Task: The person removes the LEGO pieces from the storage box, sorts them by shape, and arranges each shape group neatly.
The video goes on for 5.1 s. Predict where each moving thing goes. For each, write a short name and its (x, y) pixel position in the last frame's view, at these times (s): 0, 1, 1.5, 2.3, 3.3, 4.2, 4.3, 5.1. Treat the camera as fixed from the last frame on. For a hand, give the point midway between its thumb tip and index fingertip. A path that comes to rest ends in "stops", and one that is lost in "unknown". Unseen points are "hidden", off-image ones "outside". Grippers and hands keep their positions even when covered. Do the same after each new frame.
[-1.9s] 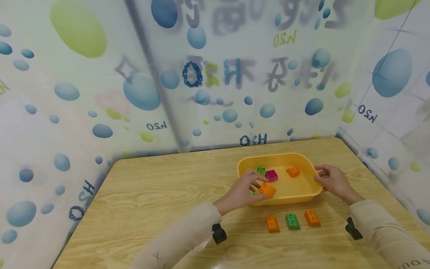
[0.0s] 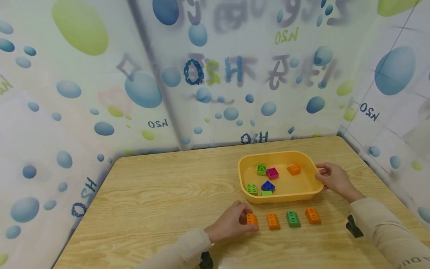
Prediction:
left hand: (252, 221) (247, 220) (259, 203) (280, 174) (284, 160) (294, 165) (295, 167) (293, 171)

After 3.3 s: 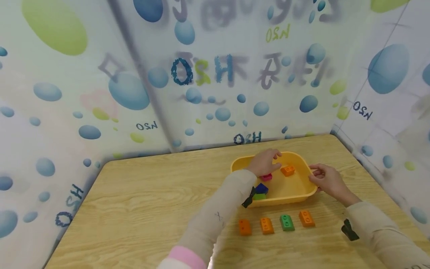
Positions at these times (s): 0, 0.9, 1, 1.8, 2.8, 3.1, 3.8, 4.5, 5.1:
orange curved LEGO brick: (288, 170) (288, 171) (288, 171) (288, 173) (285, 169) (282, 164) (255, 176) (229, 203) (223, 221)
left hand: (277, 161) (287, 166) (288, 168) (287, 172) (285, 171) (282, 167) (255, 179) (228, 205) (222, 223)

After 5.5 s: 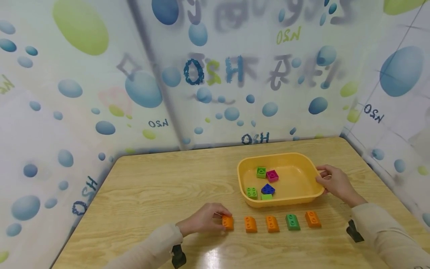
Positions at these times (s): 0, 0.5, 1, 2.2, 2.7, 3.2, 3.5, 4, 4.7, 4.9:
blue square LEGO brick: (268, 190) (268, 190) (268, 190) (268, 190) (270, 189) (269, 189) (269, 189) (268, 184) (264, 182) (270, 189)
left hand: (226, 224) (226, 226) (227, 217) (267, 182) (270, 189) (269, 191) (268, 191) (268, 187) (265, 185) (271, 192)

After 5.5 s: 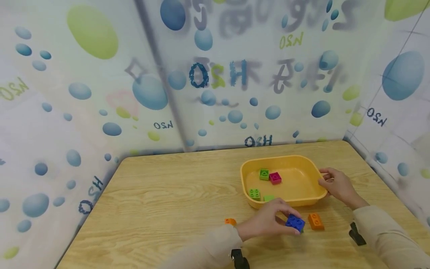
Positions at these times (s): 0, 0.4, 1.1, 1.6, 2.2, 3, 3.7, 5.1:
blue square LEGO brick: (296, 223) (317, 244) (328, 254) (327, 253) (328, 250) stops
left hand: (297, 225) (318, 246) (332, 258) (324, 254) (325, 254) (321, 246) (271, 198) (269, 190)

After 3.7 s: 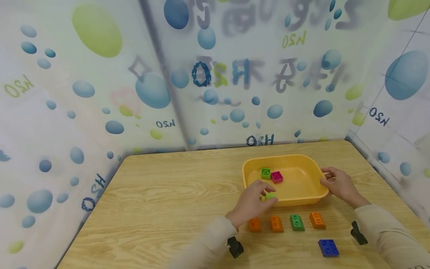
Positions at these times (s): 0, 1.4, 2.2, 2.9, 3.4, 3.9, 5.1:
light green square LEGO brick: (271, 196) (272, 194) (272, 190) (273, 190) (274, 188) (274, 180) (301, 224)
left hand: (273, 197) (271, 189) (270, 190) (271, 190) (272, 188) (270, 180) (296, 225)

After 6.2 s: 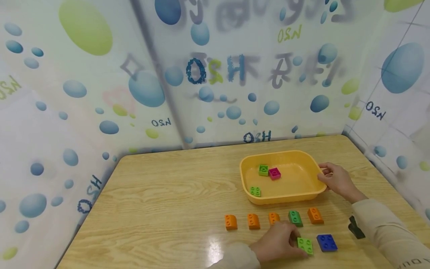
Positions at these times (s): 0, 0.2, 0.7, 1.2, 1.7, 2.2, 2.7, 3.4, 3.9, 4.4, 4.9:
left hand: (302, 248) (302, 248) (301, 248) (301, 248) (298, 241) (275, 200) (269, 179) (274, 175) (275, 174) (274, 177) (274, 178)

